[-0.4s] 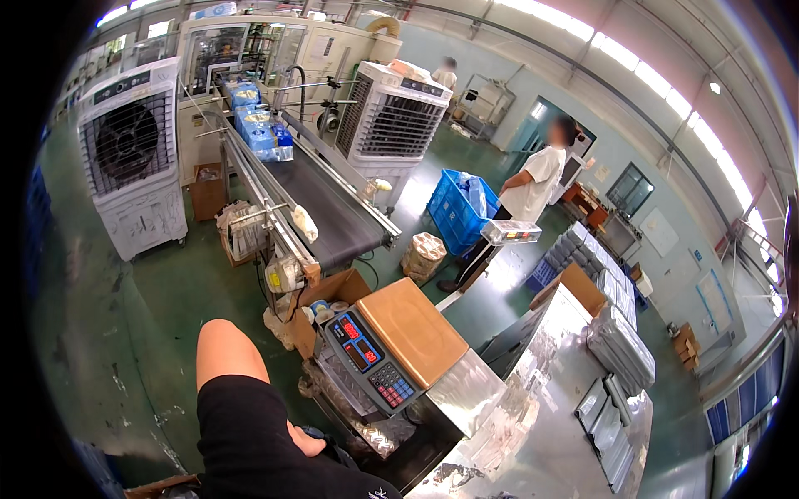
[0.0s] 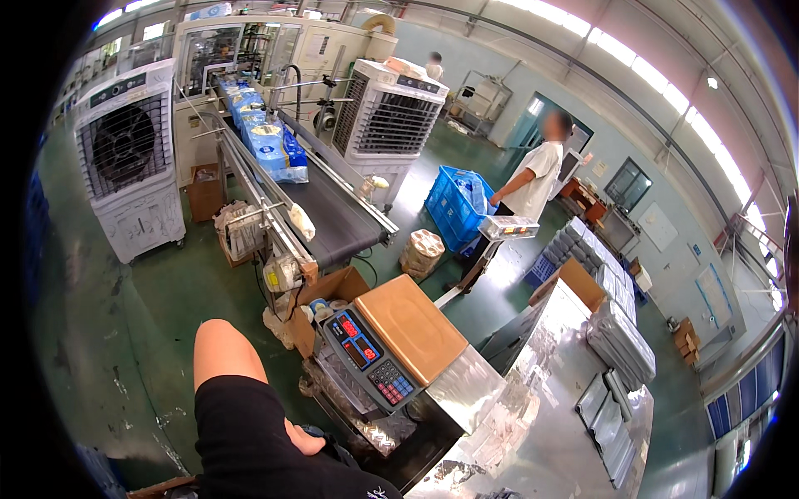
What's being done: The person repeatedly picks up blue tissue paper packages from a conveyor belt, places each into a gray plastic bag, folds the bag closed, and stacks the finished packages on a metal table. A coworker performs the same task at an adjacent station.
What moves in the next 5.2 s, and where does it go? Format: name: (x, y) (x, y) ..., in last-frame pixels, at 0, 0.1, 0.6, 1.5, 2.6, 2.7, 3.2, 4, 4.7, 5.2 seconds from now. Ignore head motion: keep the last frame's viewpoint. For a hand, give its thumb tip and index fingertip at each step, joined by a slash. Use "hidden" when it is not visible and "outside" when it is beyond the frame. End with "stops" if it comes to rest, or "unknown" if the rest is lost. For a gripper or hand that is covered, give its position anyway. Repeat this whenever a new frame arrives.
blue tissue paper package: (273, 148) (273, 148) (273, 148) (273, 148) (273, 148) (273, 148) (273, 148) (273, 148) (478, 342) (506, 367)

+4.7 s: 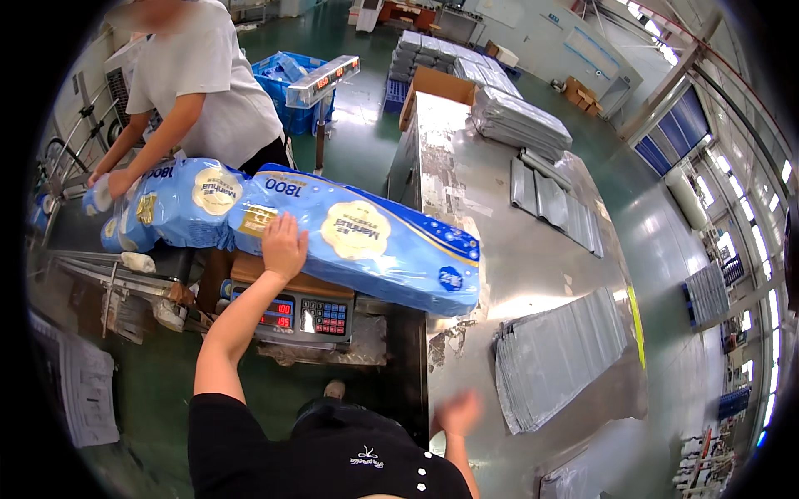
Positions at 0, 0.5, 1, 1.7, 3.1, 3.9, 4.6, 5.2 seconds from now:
blue tissue paper package: (356, 237) (412, 277) (536, 344) (585, 412) (599, 398) (599, 398) (579, 439) (543, 435)
gray plastic bag: (562, 356) (562, 356) (562, 356) (562, 356) (562, 356) (562, 356) (562, 356) (596, 341)
left hand: (304, 233)/(294, 221) (342, 255)/(332, 252) (454, 335)/(430, 344) (482, 403)/(476, 396) (459, 395)/(460, 390) (478, 361)/(474, 359) (504, 420)/(512, 420) (545, 360)/(544, 357)
right hand: (459, 397)/(461, 398) (417, 337)/(413, 332) (512, 394)/(514, 374) (478, 443)/(481, 445) (468, 453)/(470, 452) (549, 437)/(550, 437) outside outside/(499, 498)

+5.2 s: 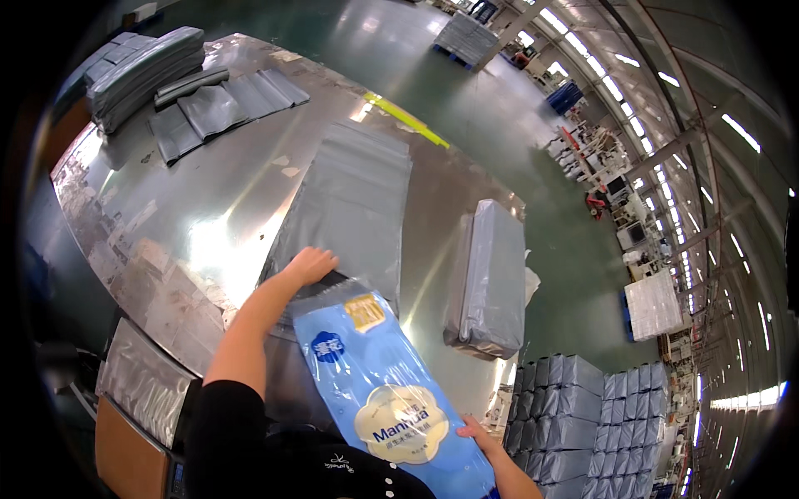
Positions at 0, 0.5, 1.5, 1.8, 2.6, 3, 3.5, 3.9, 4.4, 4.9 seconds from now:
blue tissue paper package: (390, 405) (397, 362) (348, 284) (324, 329) hidden hidden hidden hidden hidden hidden
gray plastic bag: (350, 210) (365, 193) (354, 169) (341, 209) (308, 293) (306, 295) (298, 298) (290, 298) (322, 284) (335, 291)
left hand: (327, 267)/(324, 263) (313, 249)/(316, 244) (324, 224)/(324, 222) (296, 292)/(297, 289) (297, 382)/(292, 382) (299, 368)/(294, 362) (301, 389)/(294, 393) (285, 391)/(288, 391) (300, 391)/(305, 394) (242, 412)/(240, 402)
right hand: (458, 432)/(443, 417) (442, 380)/(422, 377) (403, 227)/(402, 222) (393, 314)/(388, 308) (265, 365)/(254, 346) (262, 404)/(248, 390) (266, 416)/(253, 405) (275, 421)/(264, 413) (309, 408)/(305, 398) (512, 472)/(519, 470)

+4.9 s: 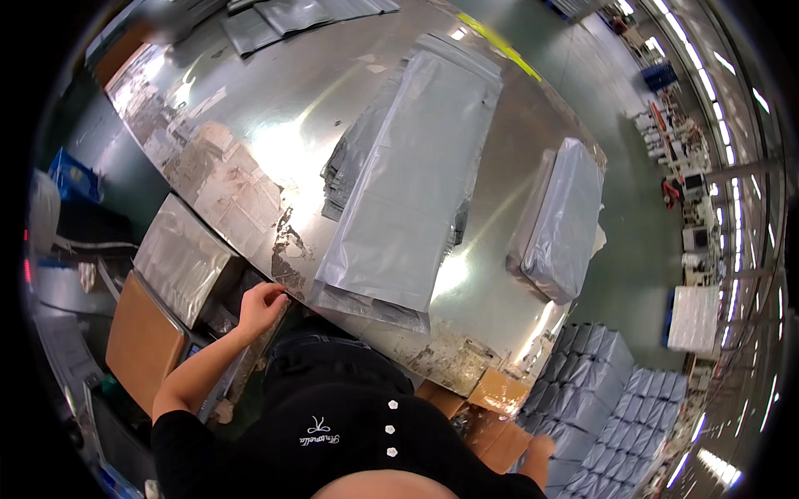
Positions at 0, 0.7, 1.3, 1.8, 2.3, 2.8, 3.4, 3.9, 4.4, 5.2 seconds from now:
gray plastic bag: (409, 187) (404, 167) (405, 175) (409, 178) (419, 175) (430, 169) (446, 152) (649, 228) (612, 236) hidden
left hand: (282, 300)/(283, 289) (373, 289)/(379, 284) (380, 286)/(394, 283) (365, 283)/(369, 267) (329, 256)/(325, 252) (327, 241)/(324, 242) (357, 209)/(351, 200) (575, 262)/(563, 240) (437, 290)/(424, 289) (140, 359)/(144, 356)
right hand: (531, 431)/(538, 431) (374, 327)/(371, 317) (389, 313)/(389, 305) (400, 289)/(400, 285) (433, 297)/(447, 278) (457, 287)/(458, 287) (453, 240)/(443, 231) (615, 311)/(610, 293) (606, 302)/(613, 305) (325, 270)/(324, 265)

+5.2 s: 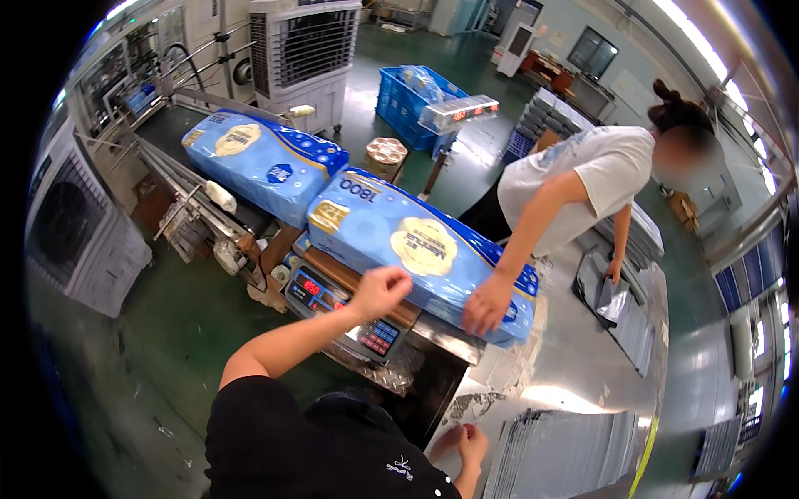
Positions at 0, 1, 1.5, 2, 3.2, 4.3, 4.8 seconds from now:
blue tissue paper package: (260, 162) (260, 162) (347, 214) (433, 259) (563, 355) (564, 482) (564, 483)
left hand: (409, 282)/(407, 284) (294, 178)/(296, 182) (263, 149)/(252, 139) (330, 224)/(323, 209) (510, 339)/(489, 340) (483, 459)/(489, 454) (488, 459)/(499, 448)
right hand: (463, 430)/(466, 428) (451, 425)/(457, 428) (450, 426)/(454, 430) (542, 367)/(541, 369) (547, 408)/(536, 389) outside/(473, 498) outside

